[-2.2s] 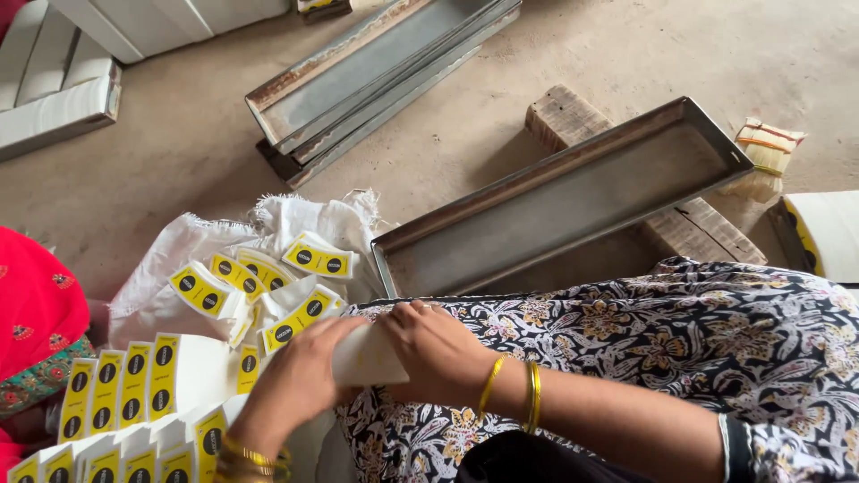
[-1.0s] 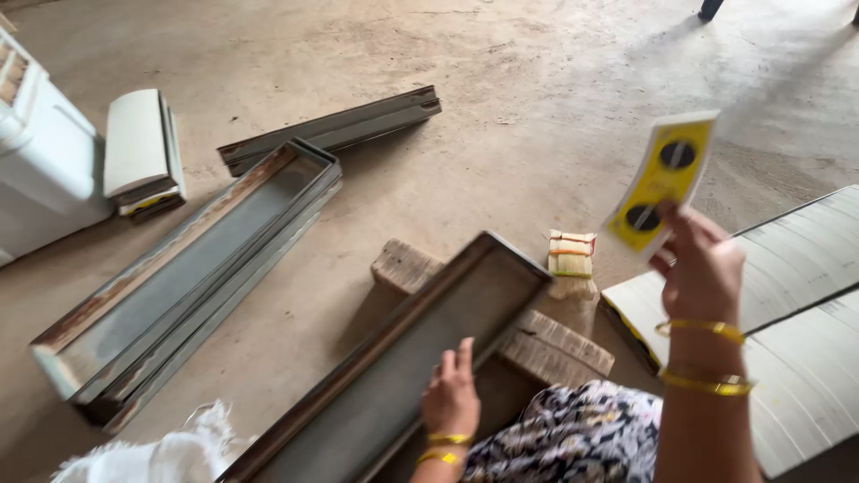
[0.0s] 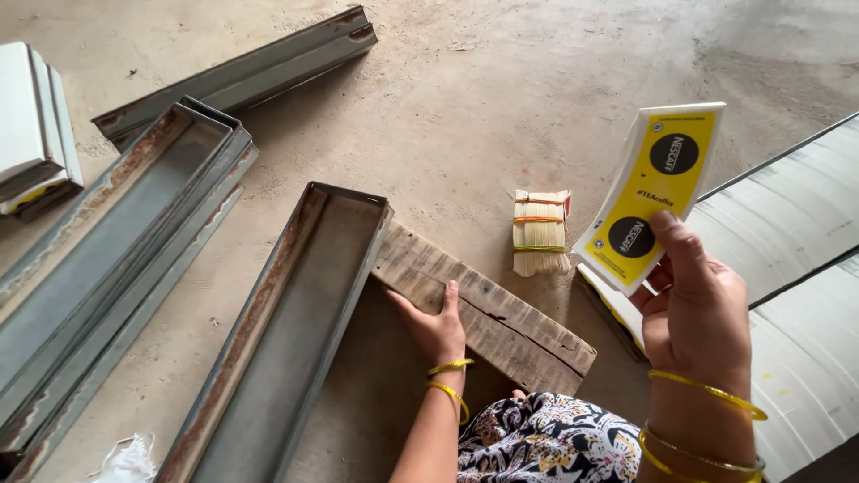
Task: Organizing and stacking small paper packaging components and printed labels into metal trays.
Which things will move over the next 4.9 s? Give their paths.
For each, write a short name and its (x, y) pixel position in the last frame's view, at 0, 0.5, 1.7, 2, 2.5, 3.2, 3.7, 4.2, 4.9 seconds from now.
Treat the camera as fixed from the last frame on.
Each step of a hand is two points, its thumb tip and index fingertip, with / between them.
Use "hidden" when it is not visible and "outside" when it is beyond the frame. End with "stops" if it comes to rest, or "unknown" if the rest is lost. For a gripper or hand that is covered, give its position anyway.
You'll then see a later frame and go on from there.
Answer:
long rusty metal tray: (279, 346) (279, 346) (397, 384) (388, 376) (446, 322) stops
wooden block: (476, 306) (483, 273) (482, 260) stops
stack of yellow-printed paper cup blanks: (651, 195) (668, 195) (531, 257) (423, 399) outside (196, 482) (210, 475) (213, 477) (219, 471)
left hand: (452, 282)/(388, 289) (472, 251)/(412, 257) (420, 453)/(439, 424) outside/(337, 438) outside/(218, 472) outside/(176, 476) outside/(181, 463) outside outside
right hand: (672, 221)/(652, 223) (682, 222)/(661, 223) (529, 265)/(549, 258) (427, 384)/(458, 354) outside outside/(240, 434) outside/(244, 428) outside/(246, 429) outside/(250, 419)

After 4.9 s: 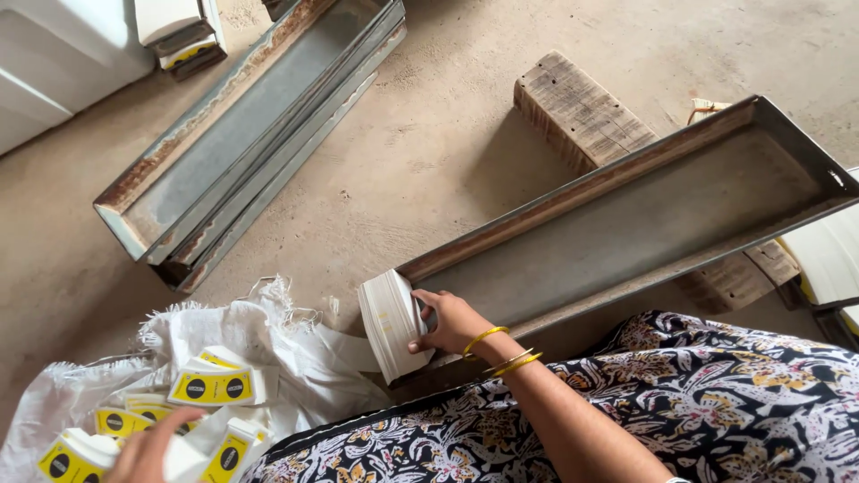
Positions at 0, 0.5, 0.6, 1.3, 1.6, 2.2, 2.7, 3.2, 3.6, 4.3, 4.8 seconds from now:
stack of yellow-printed paper cup blanks: (393, 323) (392, 320) (394, 318) (392, 322) (393, 342) stops
stack of yellow-printed paper cup blanks: (188, 459) (315, 393) (319, 387) (306, 350) (285, 457) outside outside outside outside outside outside
left hand: (202, 470)/(199, 407) (388, 386)/(367, 348) (386, 383)/(373, 346) (352, 350)/(316, 332) (191, 418)/(217, 412) outside outside outside/(274, 473) (301, 458)/(291, 436) outside outside
right hand: (412, 352)/(412, 290) (419, 351)/(407, 288) (419, 353)/(409, 285) (417, 333)/(417, 274) (321, 453)/(306, 382) outside outside outside outside outside outside

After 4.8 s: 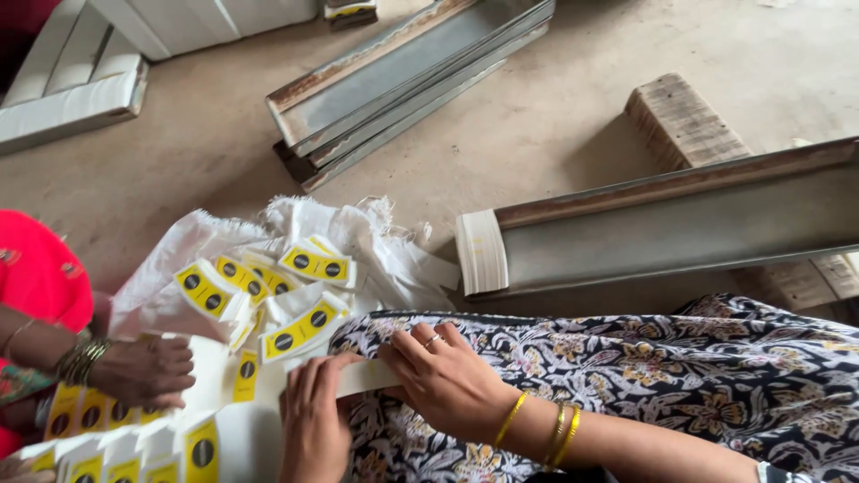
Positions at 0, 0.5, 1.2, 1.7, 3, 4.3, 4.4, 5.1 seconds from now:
stack of yellow-printed paper cup blanks: (481, 252) (481, 252) (477, 244) (478, 239) (472, 251) (478, 239) stops
stack of yellow-printed paper cup blanks: (365, 376) (538, 236) (503, 241) (504, 238) (499, 249) (504, 238) stops
left hand: (338, 396)/(353, 351) (479, 222)/(469, 196) (493, 279)/(491, 232) (488, 272)/(493, 233) (453, 248)/(440, 238) (486, 281)/(498, 228) (502, 278)/(518, 229) (515, 267)/(527, 231)
right hand: (399, 389)/(385, 343) (541, 249)/(551, 247) (515, 244)/(510, 223) (515, 258)/(507, 215) (517, 266)/(507, 215) stops

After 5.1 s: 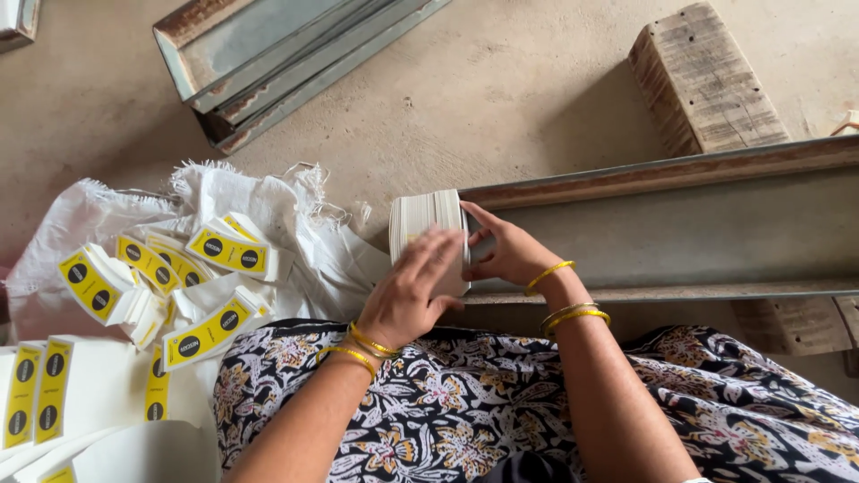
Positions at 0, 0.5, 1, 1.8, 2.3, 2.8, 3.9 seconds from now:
stack of yellow-printed paper cup blanks: (231, 252) (231, 252) (231, 252) (243, 246) (248, 241) (198, 226) outside
left hand: (458, 287)/(472, 244) (458, 273)/(436, 218) (232, 248)/(204, 246) (283, 234)/(207, 207) (287, 232)/(207, 206) (223, 211)/(145, 199) outside/(222, 462)
right hand: (471, 274)/(462, 199) (462, 277)/(458, 205) (486, 264)/(477, 212) (477, 252)/(469, 212) (477, 255)/(469, 212) (478, 259)/(472, 217) outside/(239, 463)

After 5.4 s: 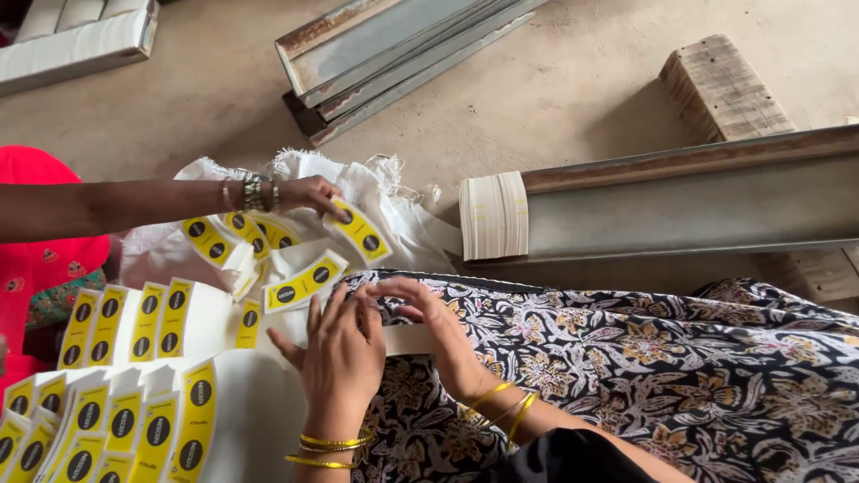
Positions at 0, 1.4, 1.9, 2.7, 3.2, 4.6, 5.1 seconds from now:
stack of yellow-printed paper cup blanks: (511, 215) (511, 215) (511, 215) (502, 209) (499, 202) (497, 208) (499, 210)
stack of yellow-printed paper cup blanks: (403, 339) (405, 296) (555, 202) (532, 199) (530, 195) (525, 203) (527, 205)
left hand: (369, 301)/(362, 285) (361, 313)/(396, 278) (485, 202)/(493, 174) (518, 245)/(521, 192) (506, 234)/(519, 180) (459, 253)/(453, 206) (456, 207)/(448, 198)
right hand: (414, 301)/(396, 276) (419, 327)/(413, 289) (553, 214)/(570, 215) (545, 221)/(535, 180) (543, 222)/(533, 176) (536, 231)/(529, 178) (537, 229)/(532, 176)

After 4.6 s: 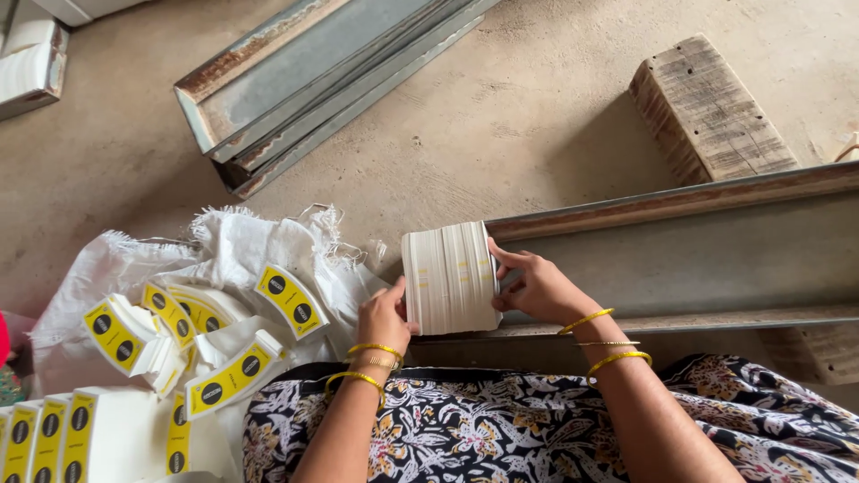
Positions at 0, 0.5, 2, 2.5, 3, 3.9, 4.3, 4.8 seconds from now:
stack of yellow-printed paper cup blanks: (423, 282) (427, 281) (431, 272) (424, 299) stops
stack of yellow-printed paper cup blanks: (452, 278) (456, 278) (457, 269) (456, 296) stops
stack of yellow-printed paper cup blanks: (481, 275) (485, 275) (487, 267) (487, 294) stops
stack of yellow-printed paper cup blanks: (290, 301) (290, 301) (290, 301) (282, 296) (275, 304) (252, 322) outside outside
left hand: (415, 329)/(403, 276) (410, 273)/(401, 261) (500, 339)/(501, 264) (312, 274)/(244, 285) (303, 289)/(256, 307) (258, 303)/(263, 301) (281, 448)/(310, 427) outside
right hand: (497, 307)/(486, 241) (498, 305)/(489, 239) (501, 309)/(494, 234) (498, 289)/(502, 238) (483, 289)/(487, 246) (498, 308)/(511, 273) outside outside

